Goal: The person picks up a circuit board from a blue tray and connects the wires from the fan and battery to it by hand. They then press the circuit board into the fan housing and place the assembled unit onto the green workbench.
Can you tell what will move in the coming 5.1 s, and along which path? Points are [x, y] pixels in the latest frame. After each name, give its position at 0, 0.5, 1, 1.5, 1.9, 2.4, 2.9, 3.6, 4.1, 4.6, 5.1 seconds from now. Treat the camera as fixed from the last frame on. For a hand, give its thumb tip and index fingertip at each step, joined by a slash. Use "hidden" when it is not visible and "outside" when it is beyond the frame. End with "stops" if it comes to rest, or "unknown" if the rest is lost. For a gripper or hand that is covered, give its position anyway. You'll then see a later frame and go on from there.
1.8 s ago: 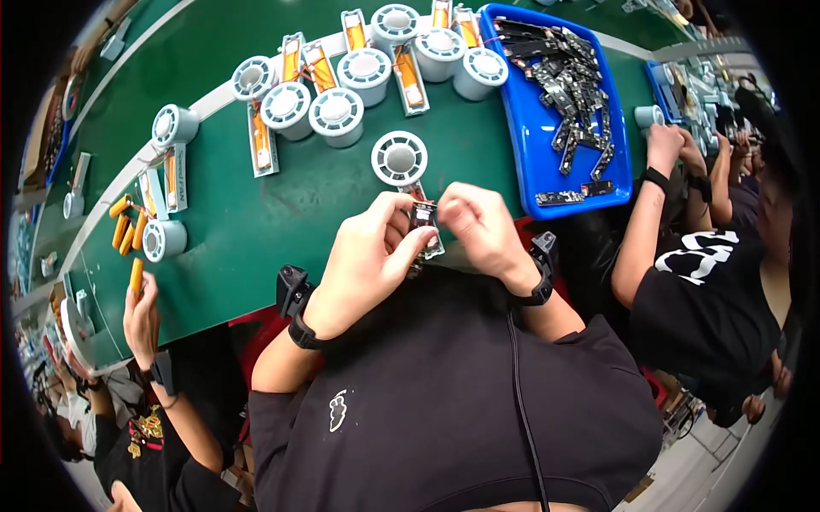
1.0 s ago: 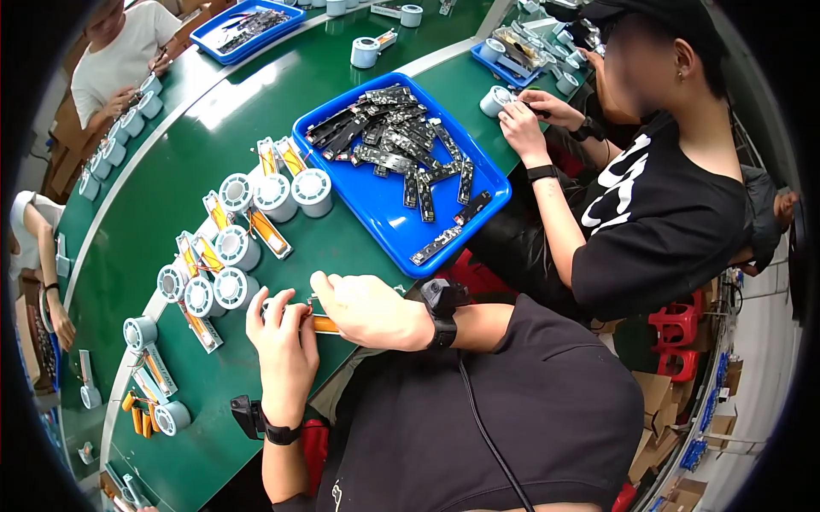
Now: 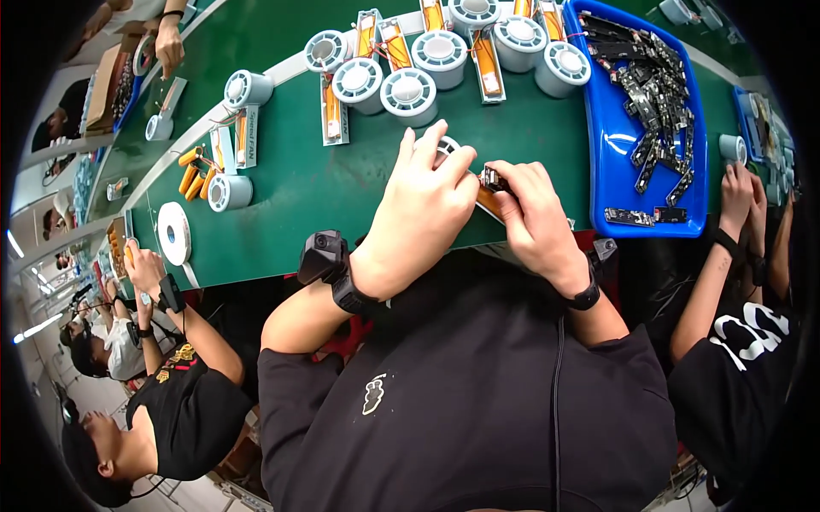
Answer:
light blue handheld fan housing with orange battery: [471, 182] [463, 181] [462, 179] [460, 178] [462, 179] outside outside outside hidden hidden hidden
narrow black circuit board: [496, 182] [507, 193] [502, 190] [483, 197] [489, 206] outside outside hidden hidden hidden hidden
light blue handheld fan housing with orange battery: [164, 116] [164, 116] [164, 116] [164, 116] [164, 116] [164, 116] [210, 73] [503, 178] [500, 170] stops
narrow black circuit board: hidden hidden hidden hidden hidden hidden [693, 191] [683, 194] [482, 247] [449, 214] [464, 186]
left hand: [456, 192]/[468, 178] [446, 198]/[454, 181] [443, 202]/[452, 188] [446, 199]/[455, 185] [445, 204]/[441, 197] outside [211, 75]/[204, 72] [478, 213]/[501, 196] [451, 248]/[454, 238] [453, 226]/[450, 187] [466, 203]/[479, 174]
right hand: [501, 194]/[490, 166] [499, 198]/[497, 170] [492, 197]/[494, 172] [495, 211]/[484, 184] [510, 208]/[495, 182] [532, 195]/[507, 178] [554, 225]/[548, 208] [693, 201]/[695, 194] [502, 254]/[491, 237] [496, 200]/[484, 183] [489, 188]/[488, 173]

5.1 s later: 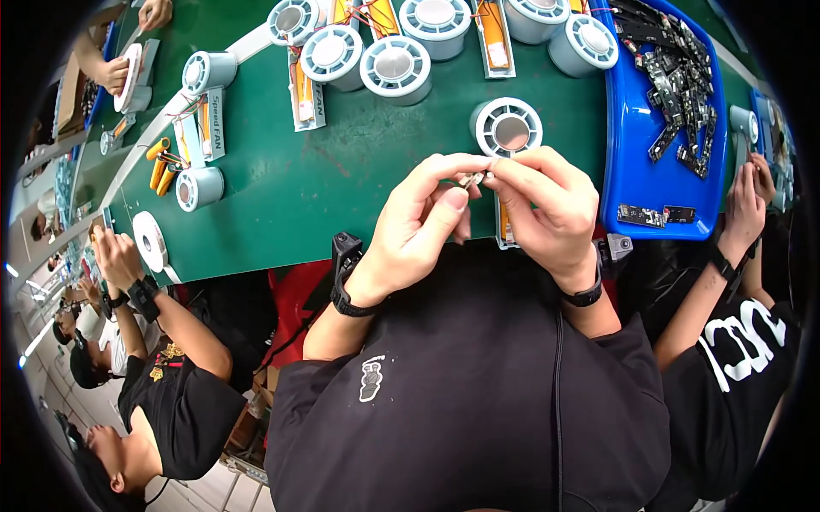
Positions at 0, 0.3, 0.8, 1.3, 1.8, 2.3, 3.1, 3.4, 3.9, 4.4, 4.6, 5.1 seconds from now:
narrow black circuit board: [466, 186] [469, 190] [470, 193] [478, 202] [434, 192] [443, 181] [453, 195] [448, 198] [453, 206] [458, 209] [454, 207] [464, 219]
left hand: [466, 197]/[482, 162] [479, 199]/[485, 164] [482, 204]/[489, 169] [496, 215]/[507, 188] [462, 189]/[459, 145] [485, 192]/[468, 140] [485, 191]/[472, 146] [489, 200]/[471, 148] [495, 207]/[479, 153] [497, 209]/[484, 163] [492, 210]/[480, 163] [506, 228]/[502, 183]
right hand: [492, 177]/[493, 162] [495, 182]/[494, 173] [498, 184]/[499, 177] [506, 180]/[533, 180] [535, 179]/[549, 183] [517, 204]/[527, 200] [523, 187]/[528, 174] [514, 190]/[523, 181] [521, 219]/[528, 216] [509, 239]/[514, 235] [514, 227]/[520, 228] [523, 233]/[521, 230]

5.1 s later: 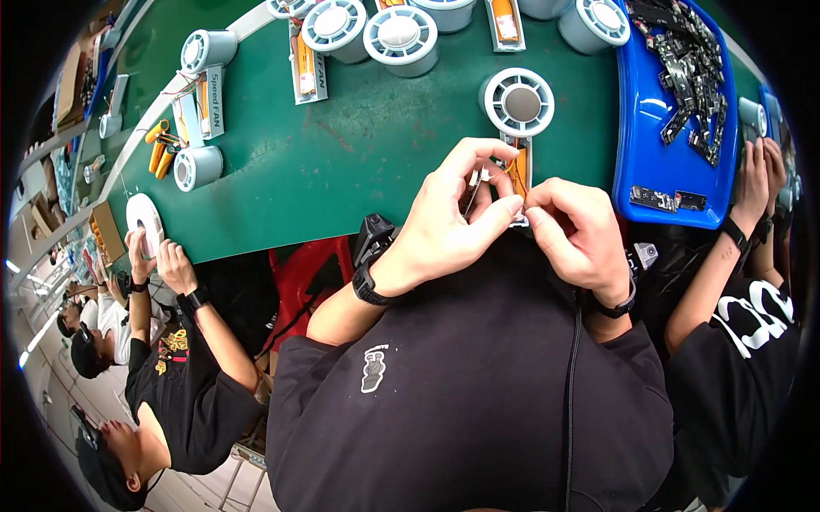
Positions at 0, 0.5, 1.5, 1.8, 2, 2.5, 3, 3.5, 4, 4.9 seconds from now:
narrow black circuit board: [473, 192] [448, 175] [469, 160] [473, 163] [481, 167] [462, 144] [460, 153] [471, 165] [468, 134] [468, 121]
left hand: [516, 205]/[511, 158] [484, 183]/[474, 138] [493, 184]/[497, 136] [497, 187]/[503, 141] [499, 181]/[506, 145] [483, 157]/[489, 122] [462, 161]/[480, 127] [482, 182]/[490, 143] [491, 182]/[506, 152] [499, 182]/[516, 156]
right hand: [533, 210]/[531, 207] [543, 169]/[546, 156] [511, 163]/[508, 148] [515, 161]/[509, 147] [511, 168]/[508, 150] [499, 174]/[508, 144] [525, 167]/[525, 153] [530, 149]/[532, 140] [521, 160]/[523, 144] [522, 171]/[541, 189]

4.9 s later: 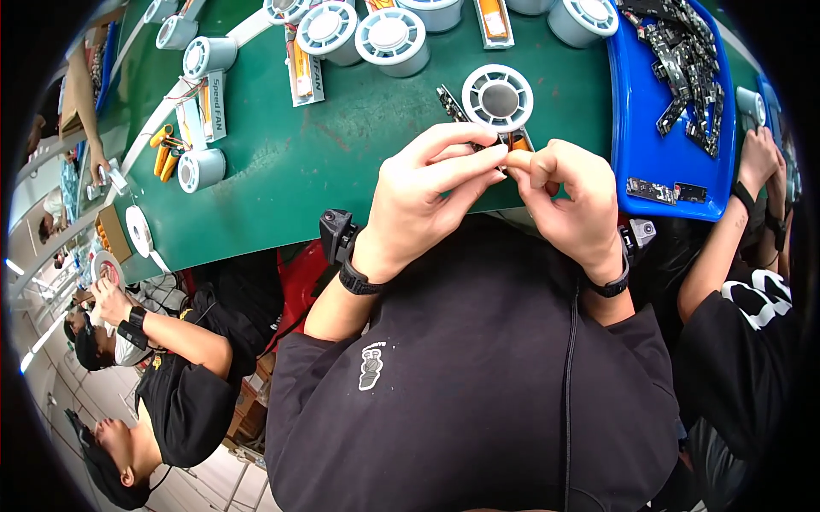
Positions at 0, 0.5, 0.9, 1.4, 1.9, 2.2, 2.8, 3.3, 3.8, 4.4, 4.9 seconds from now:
light blue handheld fan housing with orange battery: [510, 131] [510, 131] [510, 131] [510, 131] [513, 130] [506, 153] [492, 137] [489, 138] [488, 143] [490, 146] [487, 137]
narrow black circuit board: [461, 118] [454, 114] [454, 113] [483, 158] [540, 182] [551, 172] [524, 143] [528, 145] [520, 170] [524, 148] [512, 155]
left hand: [494, 178]/[510, 150] [493, 168]/[504, 142] [499, 165]/[513, 144] [483, 158]/[483, 125] [505, 154]/[528, 135] [503, 166]/[512, 163] [484, 145]/[494, 132] [472, 152]/[488, 130] [477, 163]/[480, 144] [470, 158]/[479, 148] [481, 155]/[482, 146]
right hand: [517, 166]/[537, 183] [520, 164]/[509, 123] [525, 172]/[519, 111] [559, 160]/[563, 127] [533, 192]/[542, 179] [556, 183]/[567, 173] [525, 156]/[519, 119] [536, 159]/[533, 123] [536, 168]/[531, 157] [535, 152]/[532, 126] [541, 153]/[528, 125]

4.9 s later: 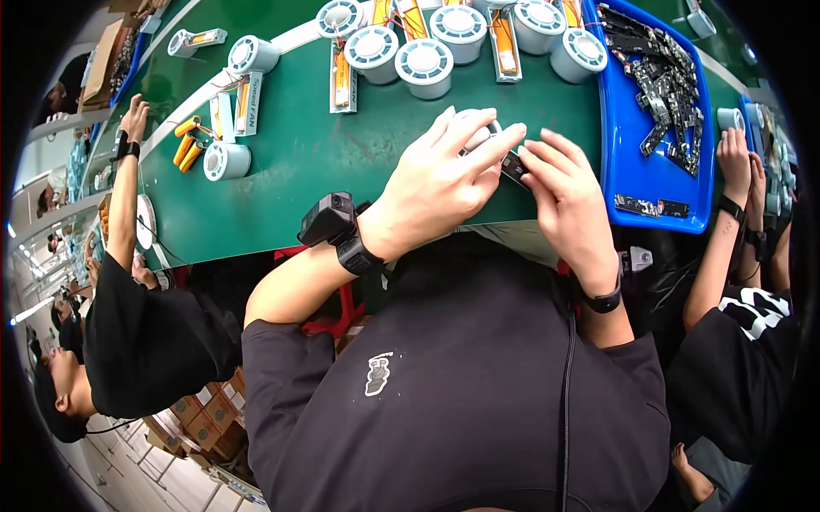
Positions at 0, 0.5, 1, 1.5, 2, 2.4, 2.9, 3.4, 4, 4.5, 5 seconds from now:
light blue handheld fan housing with orange battery: [497, 151] [501, 148] outside outside outside outside hidden hidden hidden hidden hidden
narrow black circuit board: [516, 169] [533, 186] outside outside outside hidden hidden hidden hidden hidden hidden
light blue handheld fan housing with orange battery: [193, 42] [193, 42] [193, 42] [211, 25] [493, 138] [492, 124] stops
narrow black circuit board: hidden hidden hidden hidden [647, 131] [648, 121] [401, 189] [463, 163] [454, 162] [434, 149] [455, 150]
left hand: [489, 172]/[490, 164] [487, 182]/[482, 179] outside [229, 1]/[232, 10] [489, 198]/[495, 179] [440, 193]/[436, 154] [424, 195]/[428, 157] [459, 153]/[473, 127] [464, 161]/[471, 146] [449, 152]/[458, 136] [467, 160]/[473, 127]
right hand: [539, 173]/[529, 148] [551, 182]/[544, 149] [528, 199]/[520, 183] [665, 128]/[667, 110] [646, 112]/[664, 111] [655, 141]/[668, 133] [482, 159]/[472, 142] [485, 145]/[476, 132] [485, 155]/[484, 145] [486, 166]/[478, 154] [493, 145]/[485, 126]

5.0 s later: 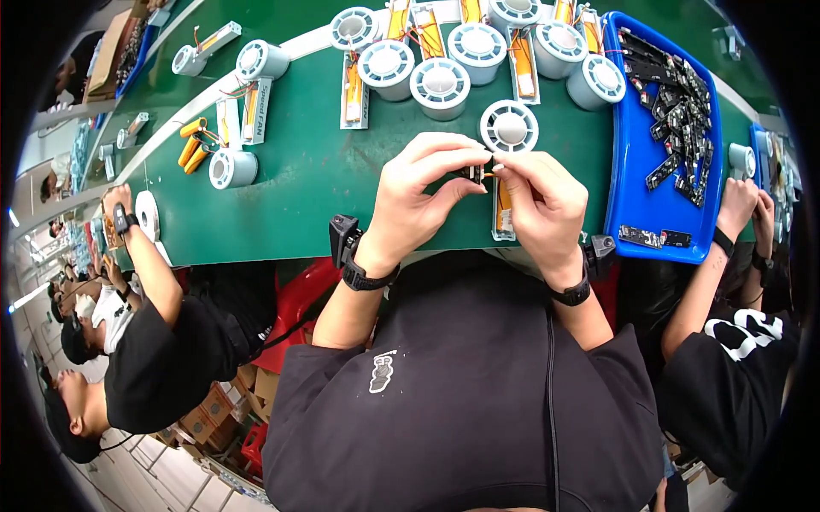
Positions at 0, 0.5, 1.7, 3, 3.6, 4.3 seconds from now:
narrow black circuit board: [466, 173] [476, 184] hidden [466, 201] [465, 196] [499, 179]
left hand: [477, 183]/[487, 152] [479, 194]/[489, 162] [495, 193]/[510, 174] [484, 209]/[488, 169] [482, 209]/[495, 180] [514, 196]/[513, 173]
right hand: [505, 169]/[499, 151] [501, 179]/[490, 167] [501, 195]/[493, 164] [494, 188]/[496, 178] [490, 182]/[516, 193] [527, 170]/[539, 170]

